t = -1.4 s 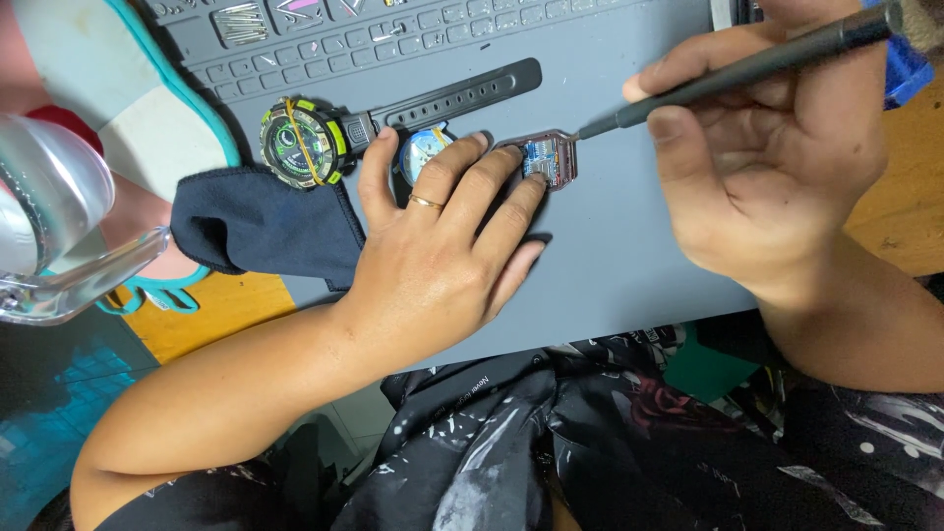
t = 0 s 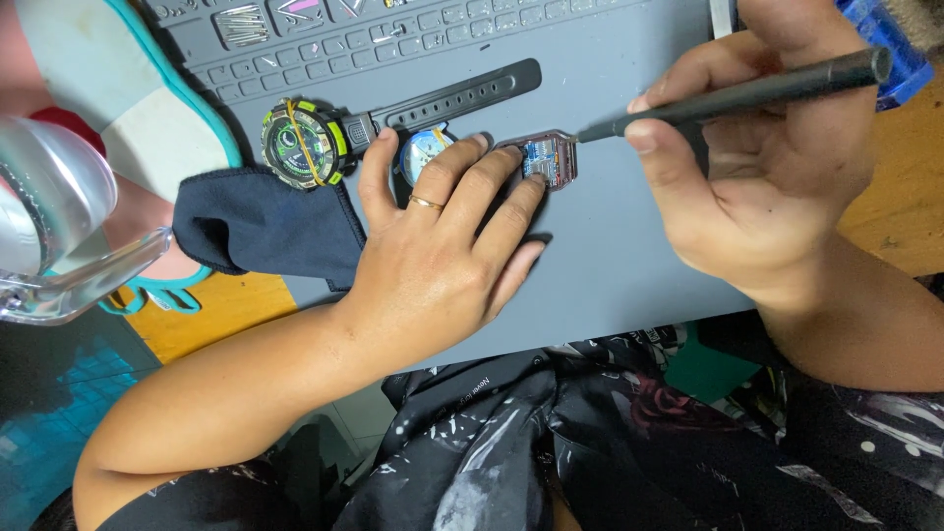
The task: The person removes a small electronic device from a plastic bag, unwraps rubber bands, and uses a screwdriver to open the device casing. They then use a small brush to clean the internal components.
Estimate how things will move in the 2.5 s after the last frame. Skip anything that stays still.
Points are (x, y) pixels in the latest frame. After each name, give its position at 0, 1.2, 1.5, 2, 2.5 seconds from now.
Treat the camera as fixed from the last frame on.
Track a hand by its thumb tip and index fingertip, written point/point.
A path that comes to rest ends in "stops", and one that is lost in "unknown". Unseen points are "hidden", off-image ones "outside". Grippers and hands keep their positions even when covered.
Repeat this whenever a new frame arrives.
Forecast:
black precision screwdriver: (735, 99) (738, 116) (737, 116) (736, 127) (753, 131)
right hand: (637, 116)/outside (645, 156)/(766, 10) (649, 124)/(770, 2) (650, 139)/(723, 34) (666, 134)/(794, 14)

